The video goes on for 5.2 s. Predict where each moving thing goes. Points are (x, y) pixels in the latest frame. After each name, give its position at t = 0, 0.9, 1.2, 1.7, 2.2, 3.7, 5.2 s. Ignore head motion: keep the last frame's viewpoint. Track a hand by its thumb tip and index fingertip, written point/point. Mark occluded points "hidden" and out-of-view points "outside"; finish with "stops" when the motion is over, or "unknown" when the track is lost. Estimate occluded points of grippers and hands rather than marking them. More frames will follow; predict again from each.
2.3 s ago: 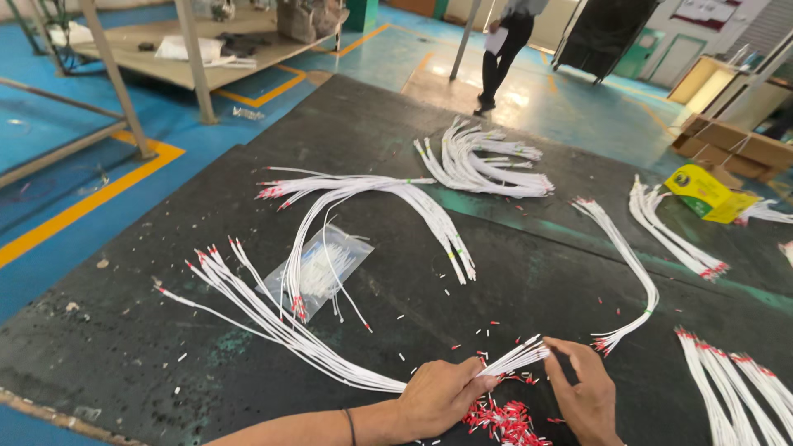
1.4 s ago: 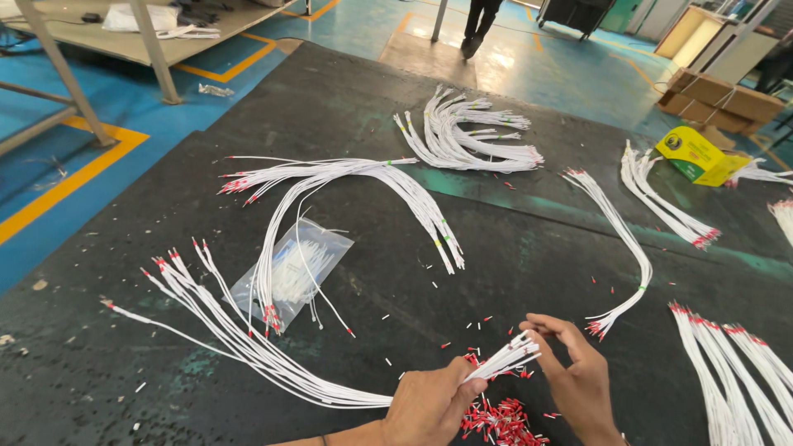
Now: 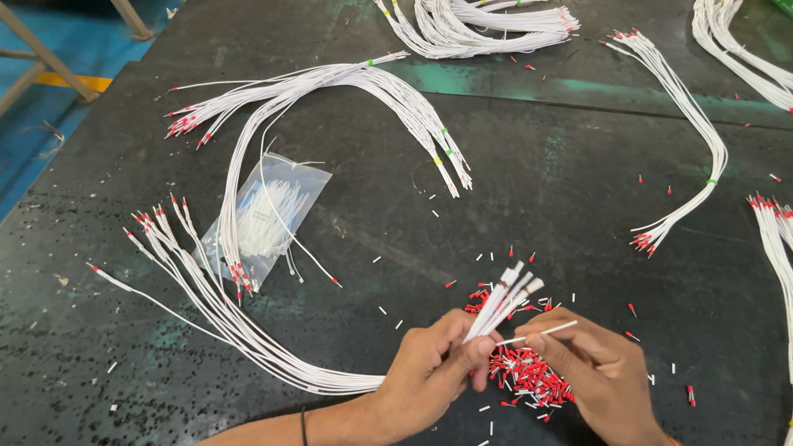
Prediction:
bundle of white wires with red tips: (295, 372) (296, 373) (290, 370) (285, 365) (279, 366) (274, 366) (261, 357)
left hand: (482, 342)/(489, 349) (502, 371)/(490, 372) (494, 356)/(502, 356) (485, 349)/(490, 358) (484, 353)/(484, 359) (476, 342)/(481, 343) (471, 342)/(469, 350)
right hand: (540, 344)/(527, 338) (531, 355)/(515, 343) (538, 345)/(517, 338) (560, 336)/(549, 338) (555, 336)/(547, 332) (475, 405)/(467, 330) (528, 328)/(528, 318)

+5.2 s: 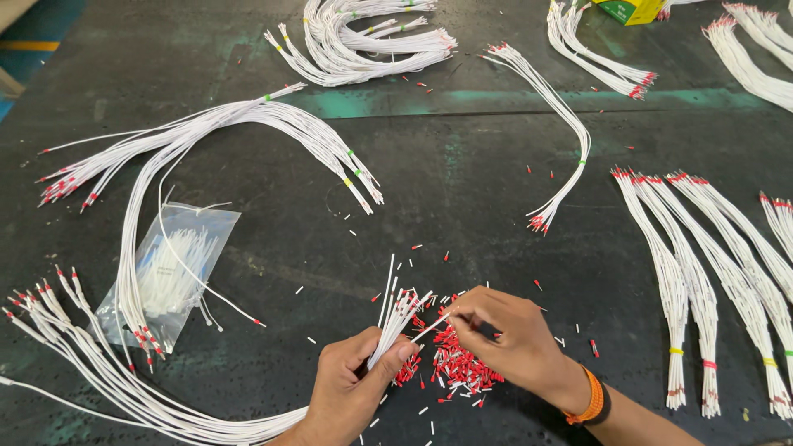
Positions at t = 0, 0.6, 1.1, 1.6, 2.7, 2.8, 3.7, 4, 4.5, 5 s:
bundle of white wires with red tips: (186, 421) (200, 428) (200, 427) (202, 427) (202, 429) (205, 428) (211, 431) (215, 430) (221, 426) (211, 423)
left hand: (406, 349)/(407, 357) (413, 352)/(409, 360) (414, 355)/(413, 362) (414, 357)/(412, 362) (415, 361)/(415, 364) (417, 362)/(414, 365) (420, 356)/(421, 356) (430, 365)/(433, 367) (433, 379)/(436, 376) (429, 372)/(431, 370)
right hand: (455, 323)/(453, 314) (476, 400)/(448, 328) (465, 346)/(444, 330) (443, 351)/(439, 335) (448, 351)/(440, 341) (445, 355)/(437, 345) (462, 336)/(460, 331) (509, 311)/(500, 313) (527, 320)/(514, 332) outside

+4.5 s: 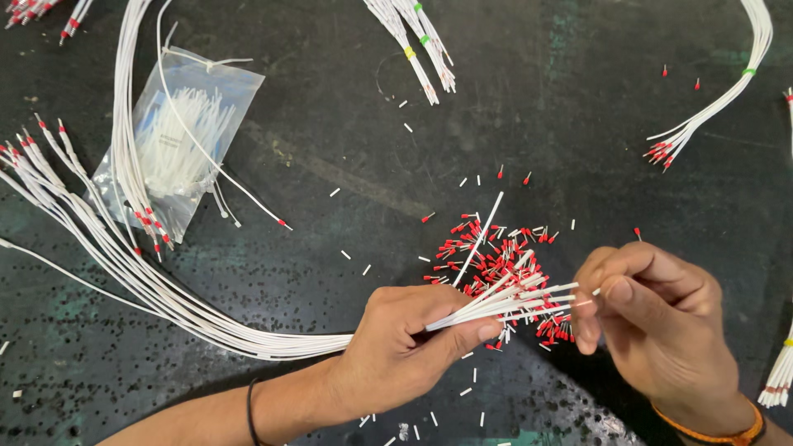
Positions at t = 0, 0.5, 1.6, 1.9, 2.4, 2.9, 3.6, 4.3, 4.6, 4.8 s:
small red wire ferrule: hidden hidden hidden hidden hidden hidden (608, 281) (608, 303) (612, 312) (617, 315)
left hand: (490, 331)/(490, 326) (486, 322)/(487, 317) (484, 311)/(485, 304) (479, 305)/(472, 306) (485, 309)/(482, 307) (489, 316)/(489, 308) (492, 330)/(492, 324) (493, 338)/(492, 326) stops
right hand: (626, 282)/(601, 292) (537, 417)/(535, 407) (502, 301)/(486, 284) (506, 290)/(500, 273) (576, 272)/(568, 257) (597, 287)/(578, 261) (632, 280)/(611, 279) (640, 294)/(611, 301) (648, 302)/(614, 313) (650, 303)/(615, 314)

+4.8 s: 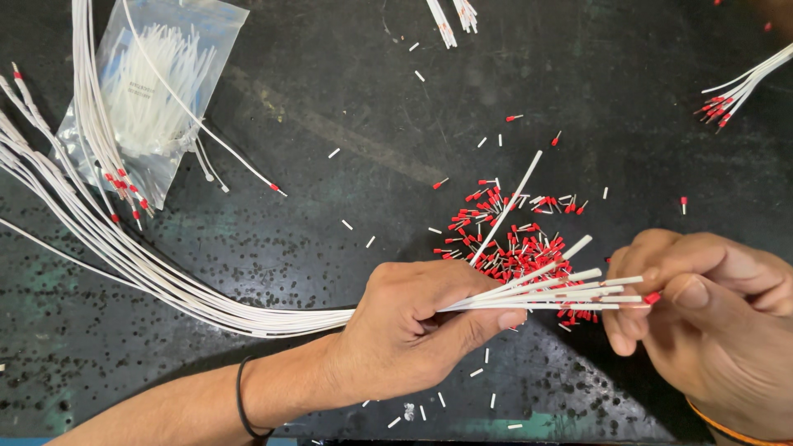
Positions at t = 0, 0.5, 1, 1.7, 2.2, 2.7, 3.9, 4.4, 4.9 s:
small red wire ferrule: (652, 299) (649, 308) (626, 298) (612, 292) (615, 293) (623, 297) (569, 221) (562, 225) (547, 198)
left hand: (511, 320)/(510, 307) (512, 319)/(511, 305) (508, 313)/(504, 308) (509, 308)/(509, 301) (521, 313)/(508, 314) (522, 323)/(524, 312) (521, 321)/(521, 313) (516, 318)/(521, 306) (504, 305)/(506, 289)
right hand: (694, 287)/(650, 297) (685, 307)/(657, 296) (656, 299)/(644, 293) (622, 276)/(635, 261) (639, 292)/(618, 263) (580, 314)/(576, 294) (626, 297)/(610, 284) (640, 287)/(629, 271) (621, 231)/(630, 184)

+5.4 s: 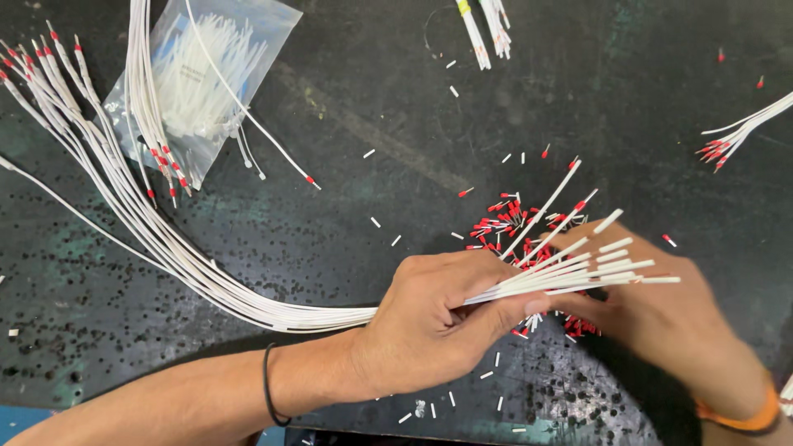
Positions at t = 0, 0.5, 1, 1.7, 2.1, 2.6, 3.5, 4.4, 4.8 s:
bundle of white wires with red tips: (245, 305) (241, 299) (231, 296) (234, 294) (235, 300) (242, 302) (254, 298) stops
small red wire ferrule: (580, 206) (549, 203) (545, 195) (551, 203) (559, 207) (583, 220) (584, 234) (584, 233) (586, 227)
small red wire ferrule: hidden hidden hidden hidden hidden (620, 272) (661, 305) (666, 335) (628, 317)
left hand: (535, 306)/(527, 301) (509, 289)/(507, 282) (501, 282)/(504, 278) (511, 283)/(510, 277) (520, 291)/(515, 283) (531, 314)/(523, 312) (525, 332)/(522, 321) (529, 327)/(525, 316) (528, 325)/(522, 313)
right hand: (554, 300)/(556, 249) (546, 271)/(548, 260) (553, 259)/(537, 258) (548, 275)/(536, 275) (571, 267)/(567, 248) (633, 293)/(623, 265) (702, 300)/(656, 307) (705, 339)/(664, 325) (659, 319)/(652, 312)

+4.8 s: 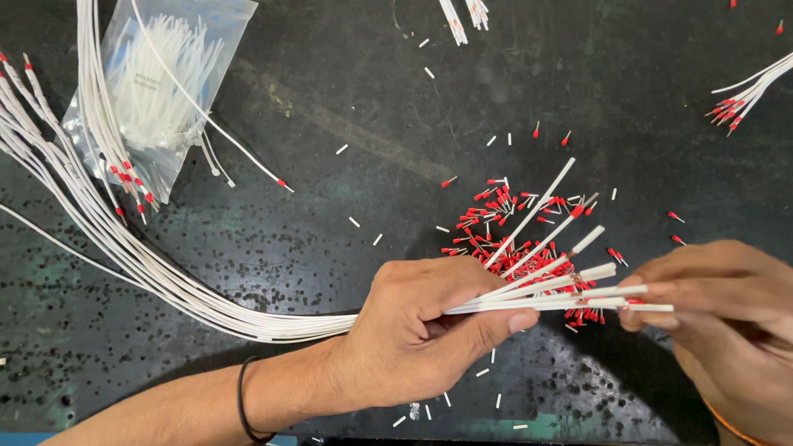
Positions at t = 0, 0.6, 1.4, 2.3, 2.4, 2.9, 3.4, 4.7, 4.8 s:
small red wire ferrule: (577, 212) (584, 226) (590, 218) (585, 227) (584, 228) (574, 211) hidden hidden hidden
small red wire ferrule: (634, 301) (592, 299) (653, 305) (593, 232) (593, 233) (583, 215) (579, 240) (565, 183) (568, 186)
left hand: (519, 321)/(514, 309) (528, 324)/(524, 309) (522, 324)/(532, 308) (537, 329)/(531, 322) (536, 330)/(527, 322) (530, 318)/(524, 315) (525, 339)/(539, 333) (529, 305)/(526, 287) (532, 307)/(526, 294)
right hand: (669, 301)/(659, 294) (627, 288)/(633, 279) (612, 314)/(606, 295) (642, 318)/(639, 292) (661, 320)/(647, 302) (663, 314)/(656, 299) (633, 317)/(638, 306) (570, 288)/(570, 233) (549, 293)/(558, 251)

